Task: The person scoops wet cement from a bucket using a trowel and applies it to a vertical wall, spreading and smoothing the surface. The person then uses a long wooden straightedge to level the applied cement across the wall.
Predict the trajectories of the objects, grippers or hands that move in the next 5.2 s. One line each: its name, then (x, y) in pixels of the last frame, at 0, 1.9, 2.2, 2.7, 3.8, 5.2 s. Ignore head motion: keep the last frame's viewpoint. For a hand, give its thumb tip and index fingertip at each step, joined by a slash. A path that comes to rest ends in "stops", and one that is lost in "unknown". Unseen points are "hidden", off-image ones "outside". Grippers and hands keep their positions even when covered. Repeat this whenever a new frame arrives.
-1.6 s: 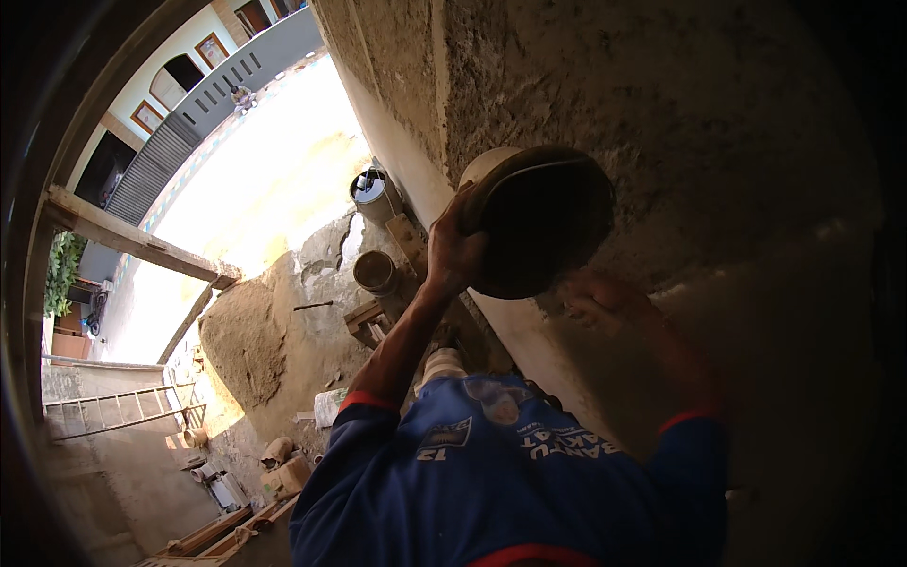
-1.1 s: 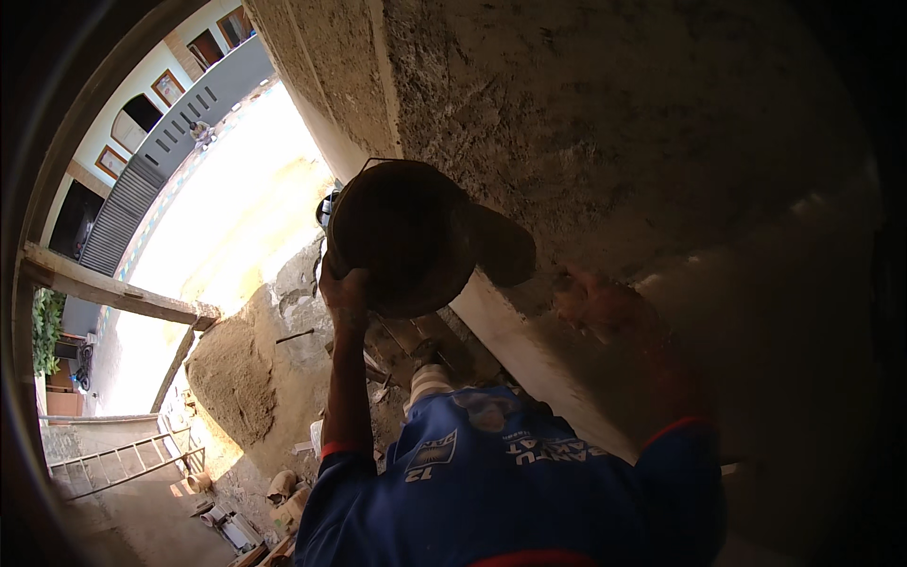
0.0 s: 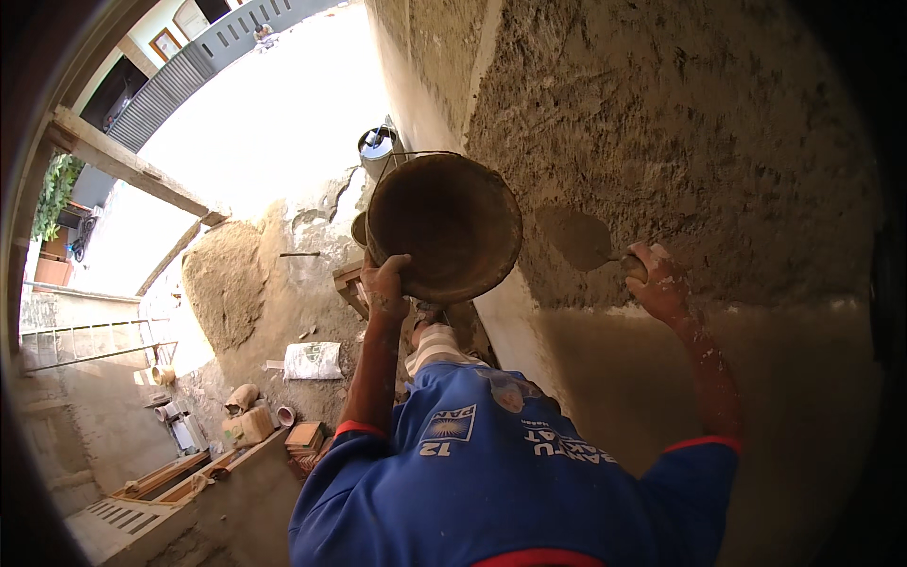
wide cement-coated bucket: (444, 228) (355, 300) (353, 302) (367, 268) (366, 344) (417, 267)
trowel with wooden handle: (601, 251) (572, 377) (553, 438) hidden (380, 241) (380, 241)
left hand: (405, 257)/(392, 234) (339, 319)/(340, 323) (334, 314)/(332, 316) (348, 276)/(346, 281) (356, 359)/(342, 368) (414, 295)/(406, 291)
right hand: (638, 270)/(639, 238) (580, 387)/(587, 380) (557, 446)/(563, 448) (534, 365)/(537, 369) (386, 242)/(384, 250) (525, 411)/(522, 406)

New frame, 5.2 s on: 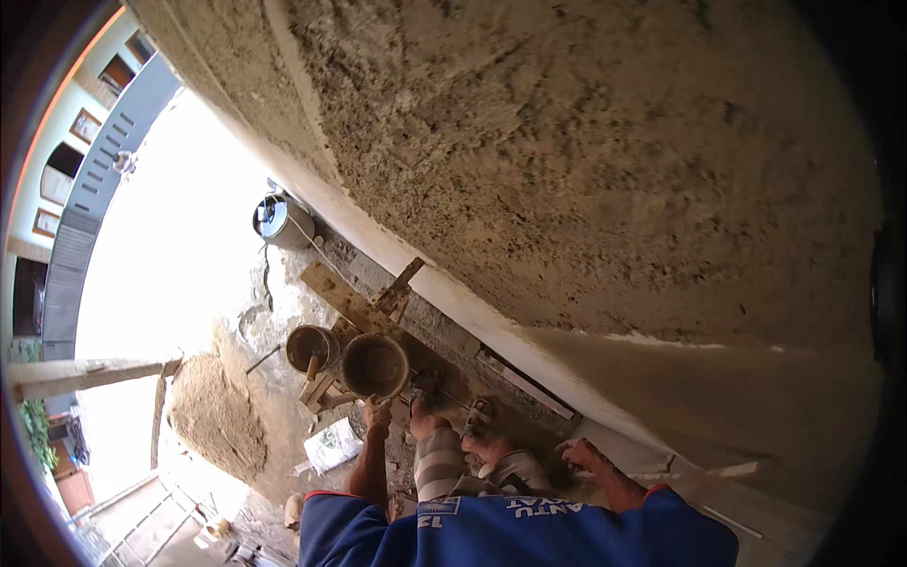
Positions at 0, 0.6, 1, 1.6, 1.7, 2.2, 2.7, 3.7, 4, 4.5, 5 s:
long wooden straightedge: (677, 476) (677, 476) (677, 476) (681, 468) (680, 471) (682, 485) (630, 501) (545, 405) (512, 366) (503, 315) (498, 306)
left hand: (390, 402)/(379, 398) (375, 391)/(374, 379) (382, 348)/(373, 333) (380, 459)/(364, 450) (378, 464)/(361, 455) (473, 439)/(463, 420) (519, 377)/(529, 406) (510, 368)/(502, 367) (486, 340)/(479, 340) (474, 290)/(469, 292) (468, 280)/(466, 281)
right hand: (562, 458)/(556, 452) (528, 518)/(530, 508) (591, 511)/(594, 509) (739, 455)/(747, 467) (736, 454)/(742, 460) (716, 485)/(730, 476) (704, 560)/(734, 536) (660, 490)/(654, 481) (616, 445)/(609, 440) (594, 388)/(590, 386) (587, 377)/(584, 377)

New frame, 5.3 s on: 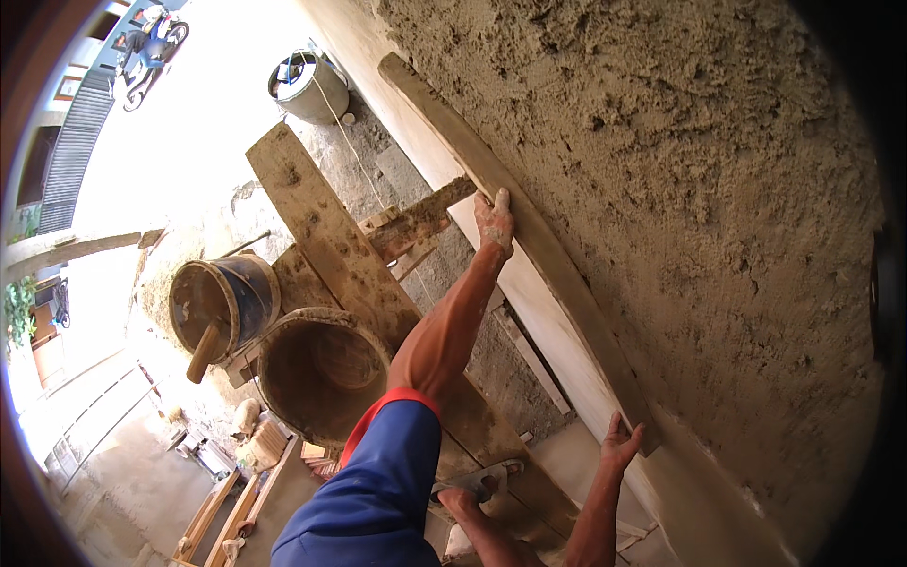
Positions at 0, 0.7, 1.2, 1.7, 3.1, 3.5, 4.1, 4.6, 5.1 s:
long wooden straightedge: (541, 247) (534, 223) (557, 223) (597, 237) hidden hidden (584, 525) (520, 331) (523, 256)
left hand: (501, 189)/(497, 190) (475, 139)/(466, 139) (495, 125)/(481, 130) (557, 152)/(537, 148) (386, 509)/(412, 489) (391, 517)/(430, 500) (529, 490)/(527, 471) (496, 285)/(490, 285) (491, 209)/(488, 212)
right hand: (644, 424)/(637, 414) (636, 412)/(630, 398) (651, 430)/(644, 414) (670, 462)/(664, 443) unknown

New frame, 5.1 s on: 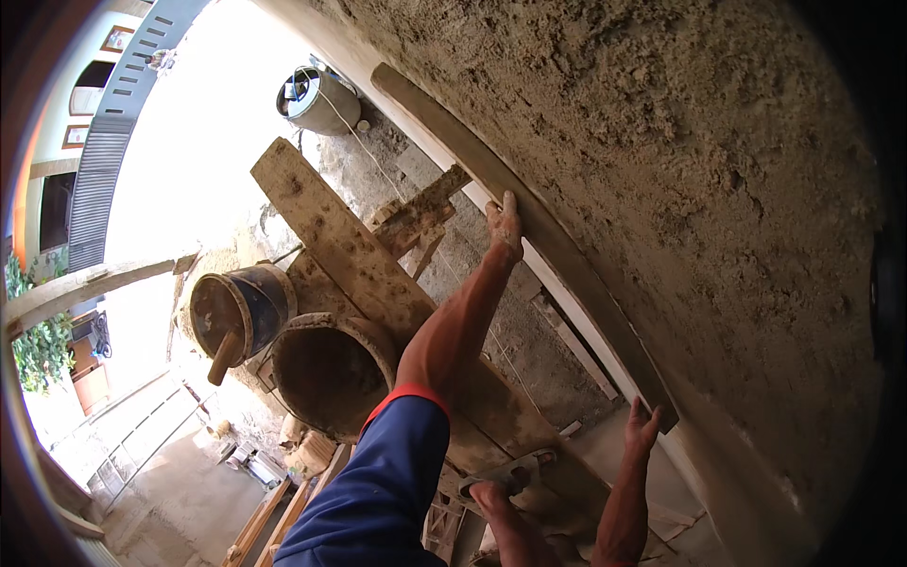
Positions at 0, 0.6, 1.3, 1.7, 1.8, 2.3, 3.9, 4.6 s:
long wooden straightedge: (546, 235) (521, 137) (602, 162) (553, 125) (578, 125) (620, 71) hidden hidden
left hand: (502, 189)/(502, 194) (418, 46)/(417, 71) (509, 50)/(498, 93) (410, 4)/(415, 37) outside/(423, 23) outside unknown
right hand: (662, 404)/(656, 395) (677, 381)/(668, 367) (738, 467)/(728, 450) (739, 452)/(729, 429) (750, 472)/(741, 448) (784, 510)/(775, 481) unknown

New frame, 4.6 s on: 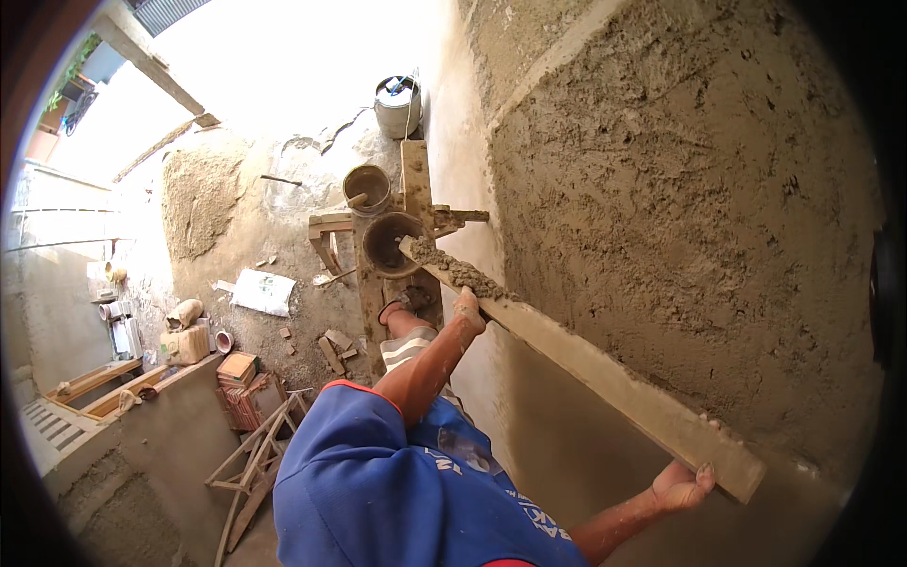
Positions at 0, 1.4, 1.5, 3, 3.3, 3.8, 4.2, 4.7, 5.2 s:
long wooden straightedge: (553, 340) (508, 314) (501, 306) (573, 198) (572, 196) (604, 201) (596, 194) (632, 207) (660, 227)
left hand: (467, 280)/(481, 283) (497, 271)/(492, 278) (492, 266)/(487, 273) (578, 168)/(563, 173) (568, 143)/(550, 148) (608, 161)/(586, 163) (591, 131)/(572, 139) (637, 151)/(614, 159) (667, 183)/(644, 185)
right hand: (709, 465)/(736, 434) (557, 470)/(553, 464) (551, 459)/(547, 455) (582, 405)/(578, 396) (585, 378)/(583, 374) (600, 415)/(600, 408) (606, 386)/(603, 380) (610, 412)/(617, 418) (646, 458)/(643, 452)

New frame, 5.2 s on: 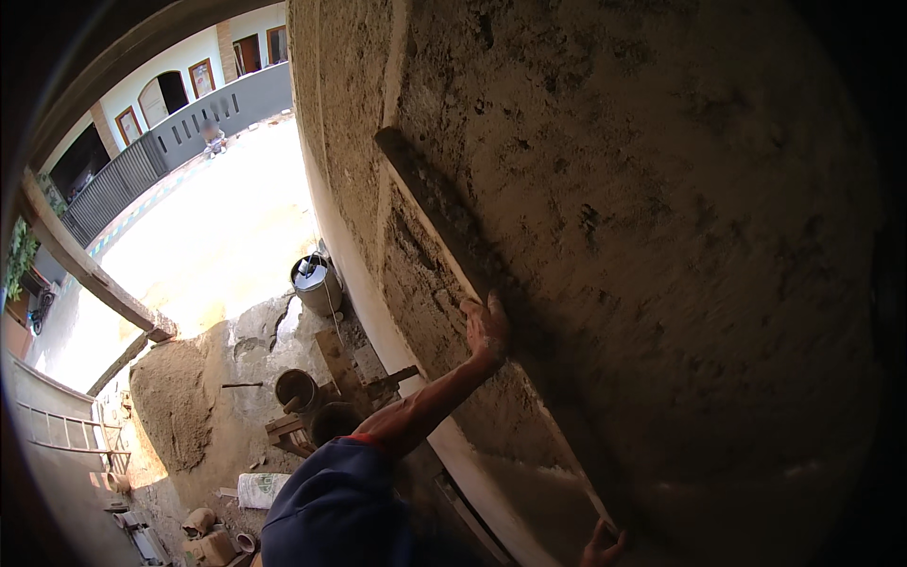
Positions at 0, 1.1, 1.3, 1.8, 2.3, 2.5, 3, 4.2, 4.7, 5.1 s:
long wooden straightedge: (516, 333) (489, 493) (482, 487) (368, 446) (459, 482) (464, 470) (442, 409) (477, 326) (464, 368) (456, 356)
left hand: (495, 291)/(479, 305) (435, 445)/(446, 447) (410, 441)/(425, 439) (347, 442)/(367, 427) (389, 432)/(407, 427) (407, 425)/(418, 431) (415, 373)/(415, 382) (455, 289)/(448, 303) (439, 333)/(435, 345) (427, 320)/(423, 330)
right hand: (630, 527)/(630, 519) outside/(725, 542) (708, 546)/(736, 500) (349, 477)/(367, 430) outside/(707, 504) (652, 553)/(666, 529) (551, 528)/(547, 523) (562, 509)/(583, 511) (590, 528)/(592, 521) (552, 492)/(550, 487)

